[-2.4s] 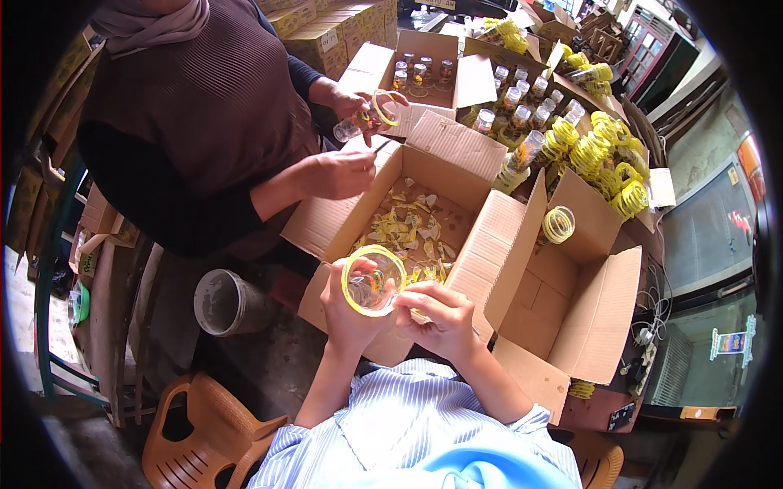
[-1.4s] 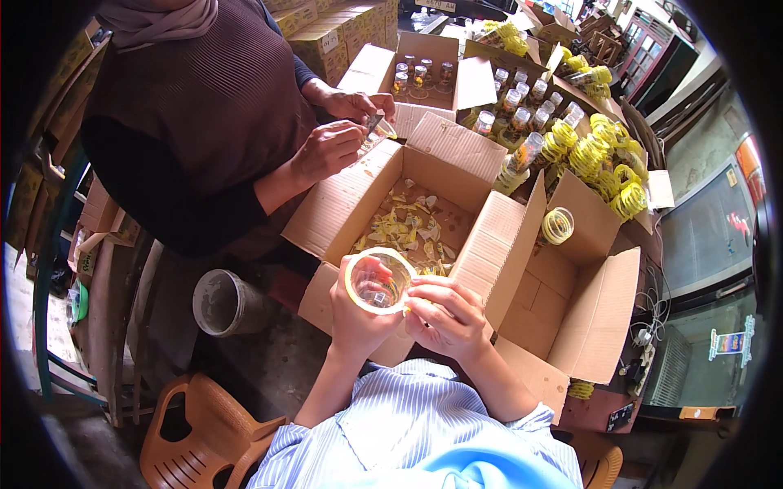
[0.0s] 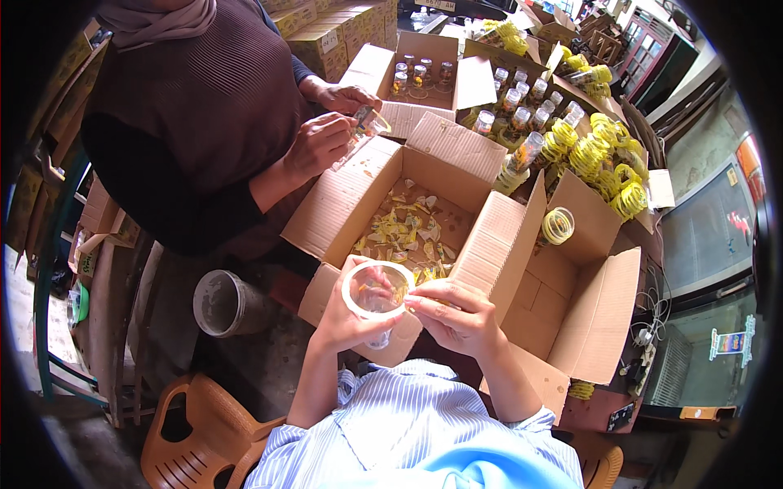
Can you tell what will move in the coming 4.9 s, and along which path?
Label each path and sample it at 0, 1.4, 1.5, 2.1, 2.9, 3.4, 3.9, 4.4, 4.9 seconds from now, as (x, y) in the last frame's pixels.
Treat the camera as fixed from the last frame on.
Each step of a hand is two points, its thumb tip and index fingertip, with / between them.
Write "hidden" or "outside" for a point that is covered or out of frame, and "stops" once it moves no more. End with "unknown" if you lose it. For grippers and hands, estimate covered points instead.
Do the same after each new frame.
clear plastic cup with yellow rim: (377, 293) (376, 279) (377, 281) (380, 285) (375, 296) (368, 280) (381, 275) (383, 284) (371, 285)
left hand: (400, 318)/(381, 269) (398, 300)/(379, 258) (402, 302)/(380, 258) (398, 307)/(377, 266) (400, 324)/(384, 273) (389, 296)/(362, 260) (402, 294)/(378, 256) (401, 297)/(379, 263) (394, 291)/(362, 260)
right hand: (414, 315)/(410, 301) (397, 323)/(399, 291) (399, 316)/(401, 292) (410, 301)/(410, 295) (438, 274)/(438, 267) (418, 284)/(414, 260) (408, 304)/(408, 294) (403, 316)/(407, 307) (400, 309)/(404, 304)

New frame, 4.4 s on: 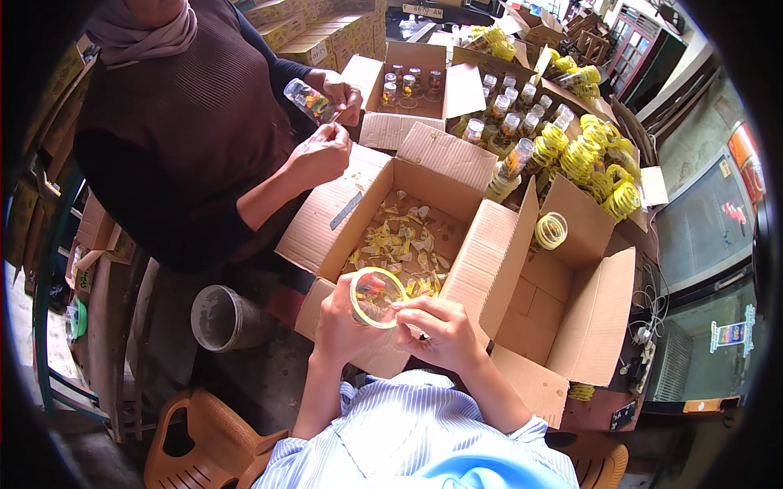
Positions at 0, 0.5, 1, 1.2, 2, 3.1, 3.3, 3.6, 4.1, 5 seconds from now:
clear plastic cup with yellow rim: (378, 298) (366, 300) (373, 301) (376, 300) (378, 302) (366, 303) (356, 301) (364, 299) (371, 289) (370, 295)
left hand: (396, 310)/(373, 278) (389, 306)/(355, 276) (400, 312)/(364, 277) (404, 311)/(366, 275) (411, 316)/(375, 276) (392, 312)/(358, 279) (387, 315)/(351, 275) (384, 316)/(345, 278) (390, 296)/(359, 266) (388, 287)/(355, 272)
right hand: (399, 330)/(402, 321) (395, 323)/(398, 318) (396, 337)/(394, 329) (401, 332)/(403, 324) (410, 337)/(411, 325) (406, 296)/(408, 290) (407, 312)/(405, 301) (395, 321)/(393, 307) (392, 324)/(390, 309) (394, 316)/(399, 312)

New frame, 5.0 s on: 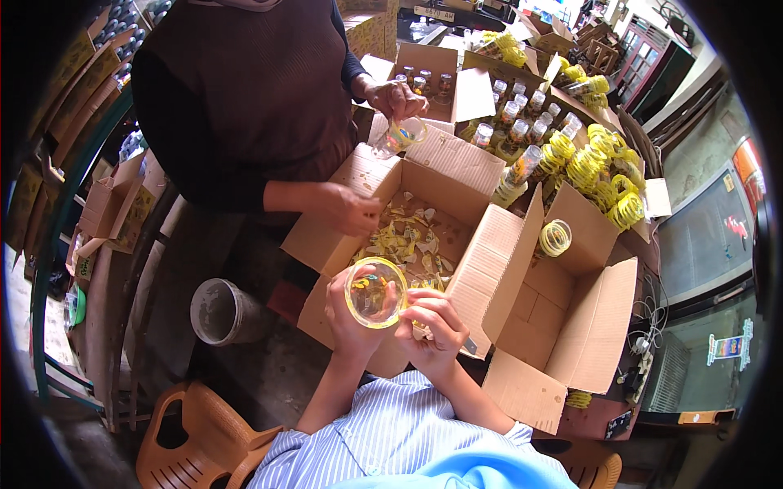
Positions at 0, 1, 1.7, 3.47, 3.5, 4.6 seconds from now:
clear plastic cup with yellow rim: (376, 293) (360, 290) (374, 309) (395, 339) (395, 339) (393, 322)
left hand: (394, 286)/(361, 270) (393, 301)/(360, 269) (402, 307)/(371, 282) (383, 373)/(415, 327) (382, 375)/(416, 328) (399, 344)/(413, 296)
right hand: (399, 316)/(404, 311) (416, 289)/(417, 272) (398, 346)/(395, 344) (427, 372)/(419, 366) (427, 372)/(419, 366) (428, 324)/(427, 322)

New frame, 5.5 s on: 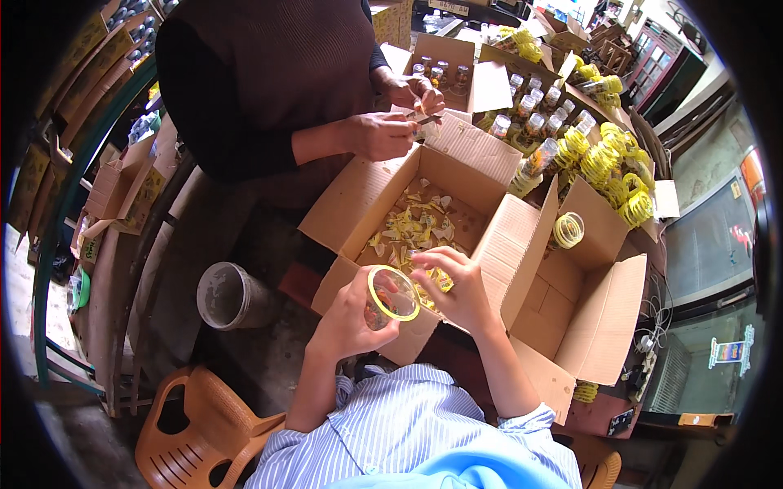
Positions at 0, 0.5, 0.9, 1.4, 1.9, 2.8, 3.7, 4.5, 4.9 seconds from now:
clear plastic cup with yellow rim: (389, 296) (393, 305) (394, 314) (386, 325) (397, 328) (399, 340) (395, 324) (396, 317) (390, 318)
left hand: (398, 322)/(392, 277) (399, 334)/(394, 285) (413, 330)/(391, 285) (412, 339)/(390, 297) (416, 349)/(406, 308) (413, 359)/(410, 324) (402, 314)/(412, 286) (410, 299)/(413, 279) (415, 304)/(397, 283)
right hand: (411, 279)/(418, 263) (406, 288)/(413, 282) (432, 277)/(437, 276) (427, 281)/(426, 254) (404, 308)/(398, 293) (445, 271)/(450, 270) (436, 315)/(431, 307) (440, 290)/(442, 275) (427, 292)/(430, 287)

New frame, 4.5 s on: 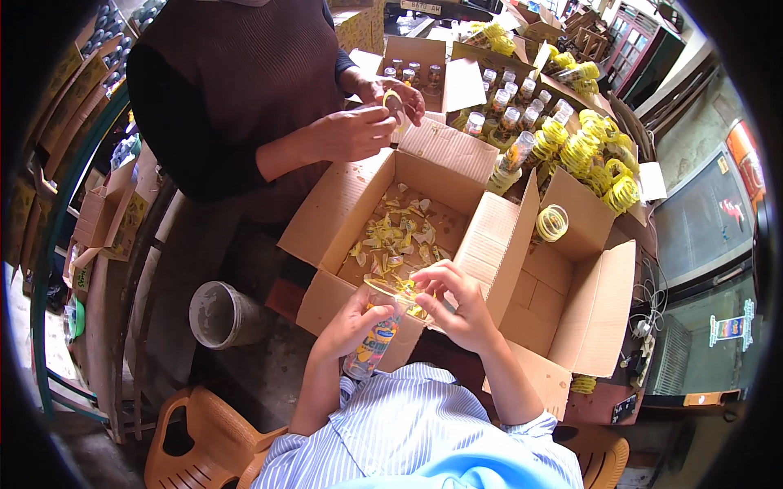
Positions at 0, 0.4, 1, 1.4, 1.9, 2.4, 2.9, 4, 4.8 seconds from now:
clear plastic cup with yellow rim: (377, 328) (371, 330) (386, 346) (378, 313) (368, 308) (362, 316) (371, 324) (369, 329) (372, 331)
left hand: (389, 309)/(392, 288) (394, 314)/(376, 294) (404, 365)/(406, 338) (384, 339)/(389, 288) (386, 329)/(357, 276) (380, 342)/(357, 291) (387, 347)/(365, 298) (385, 351)/(363, 305) (388, 354)/(366, 307)
right hand: (416, 298)/(417, 283) (404, 301)/(407, 296) (403, 308)/(405, 304) (413, 269)/(424, 276) (416, 286)/(412, 255) (462, 332)/(471, 316) (455, 333)/(463, 321) (478, 347)/(482, 328) (470, 351)/(470, 338)

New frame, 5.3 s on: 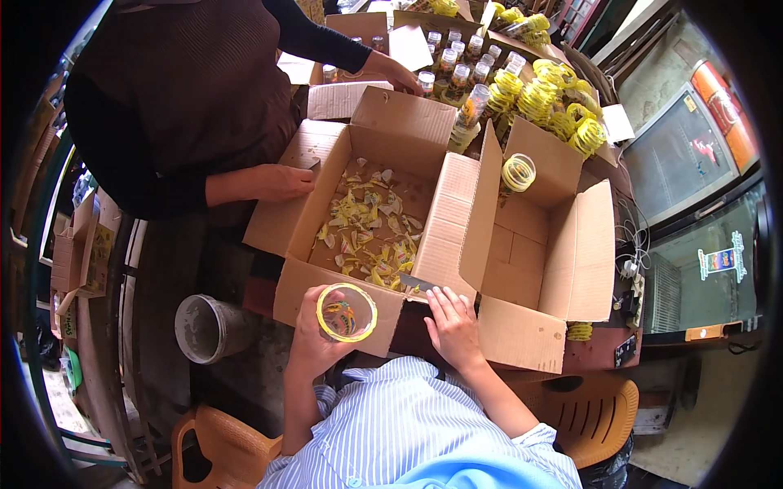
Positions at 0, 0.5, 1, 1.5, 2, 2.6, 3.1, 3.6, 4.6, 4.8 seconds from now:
clear plastic cup with yellow rim: (346, 314) (341, 312) (335, 311) (332, 309) (332, 307) (336, 302) (359, 296) (365, 275) (349, 260) (349, 258)
flat metal blade: (422, 285) (414, 280) (414, 280) (413, 280) (412, 280) (419, 271) (426, 261) (417, 263) (394, 268) (394, 272)
left hand: (366, 336)/(334, 290) (361, 333)/(329, 288) (354, 332)/(323, 288) (352, 329)/(319, 287) (351, 329)/(320, 286) (354, 324)/(328, 277) (333, 259)/(370, 254) (356, 256)/(345, 240) (381, 275)/(332, 250) (383, 276)/(335, 249)
right hand: (429, 320)/(430, 294) (420, 294)/(418, 290) (400, 282)/(399, 272) (393, 284)/(394, 269) (411, 289)/(420, 278) (415, 277)/(418, 274) (426, 232)/(419, 227) (405, 250)/(410, 244) (395, 286)/(404, 284) (393, 288)/(404, 289)

